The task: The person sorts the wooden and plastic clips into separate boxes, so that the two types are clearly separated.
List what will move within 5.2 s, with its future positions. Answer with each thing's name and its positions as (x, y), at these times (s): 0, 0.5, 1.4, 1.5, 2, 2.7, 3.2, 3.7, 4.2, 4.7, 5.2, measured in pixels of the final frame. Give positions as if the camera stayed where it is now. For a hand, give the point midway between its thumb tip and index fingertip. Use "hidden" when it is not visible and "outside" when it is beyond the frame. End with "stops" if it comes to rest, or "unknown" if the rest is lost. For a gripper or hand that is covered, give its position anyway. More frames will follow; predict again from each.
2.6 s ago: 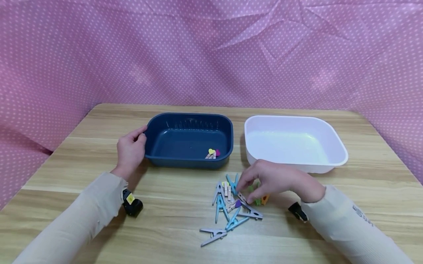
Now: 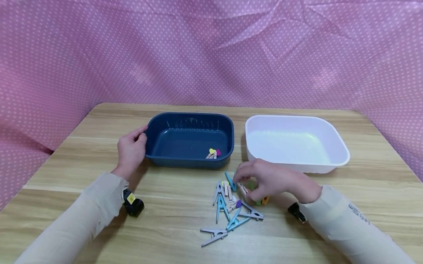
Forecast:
wooden clip with orange heart: (244, 190) (241, 185) (240, 180) (240, 179) (238, 175) (236, 165) (233, 154) (229, 144) (223, 136) (218, 130) (203, 148)
right hand: (236, 190) (236, 186) (234, 178) (234, 177) (233, 173) (232, 164) (230, 154) (225, 143) (221, 136) (216, 130) (215, 128)

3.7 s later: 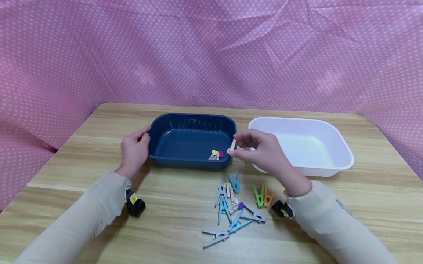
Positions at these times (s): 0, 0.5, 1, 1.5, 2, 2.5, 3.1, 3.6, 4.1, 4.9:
wooden clip with orange heart: (233, 147) (227, 138) (222, 133) (207, 150) stops
right hand: (229, 145) (224, 137) (220, 132) (218, 130) (221, 133) (227, 135) (231, 143) (232, 151) (231, 161) (234, 183)

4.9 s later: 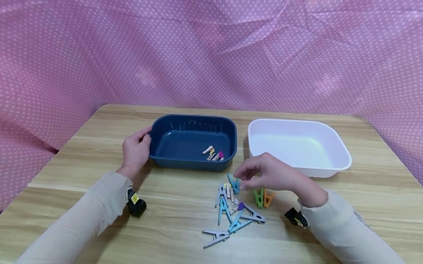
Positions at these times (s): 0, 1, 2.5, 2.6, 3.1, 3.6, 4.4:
wooden clip with purple heart: (237, 209) (237, 209) (237, 209) (237, 208) (235, 202) (235, 198) (232, 182)
right hand: (234, 183) (236, 201) (237, 205) (237, 204) (236, 199) (236, 195) (232, 182)

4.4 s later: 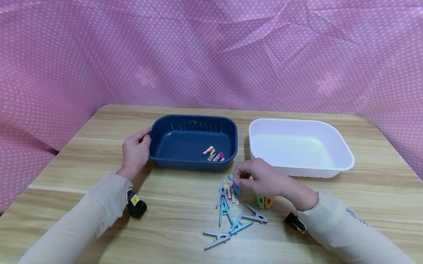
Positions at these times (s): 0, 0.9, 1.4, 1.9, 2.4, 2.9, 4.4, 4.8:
wooden clip with purple heart: (233, 183) (231, 159) (229, 151) (227, 141) (218, 156) stops
right hand: (233, 183) (234, 163) (232, 154) (230, 143) (224, 134) (225, 139) (229, 184) (227, 191)

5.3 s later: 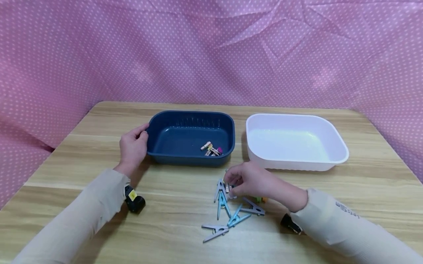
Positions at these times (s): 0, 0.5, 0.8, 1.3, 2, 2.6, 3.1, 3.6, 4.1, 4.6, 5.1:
wooden clip with white heart: (231, 189) (231, 189) (230, 189) (230, 187) (227, 179) (225, 169) (225, 165) (226, 158) (224, 149) (222, 142) (211, 155)
right hand: (223, 189) (224, 190) (223, 193) (224, 190) (222, 179) (220, 169) (221, 165) (223, 158) (221, 149) (217, 139) (214, 136)

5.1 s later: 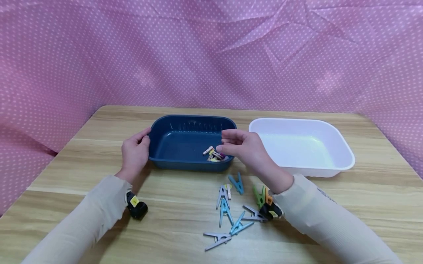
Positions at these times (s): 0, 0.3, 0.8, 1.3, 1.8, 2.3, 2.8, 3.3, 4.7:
right hand: (216, 140) (219, 141) (221, 145) (221, 153) (219, 168) (220, 180) (220, 186) (220, 190) (223, 190)

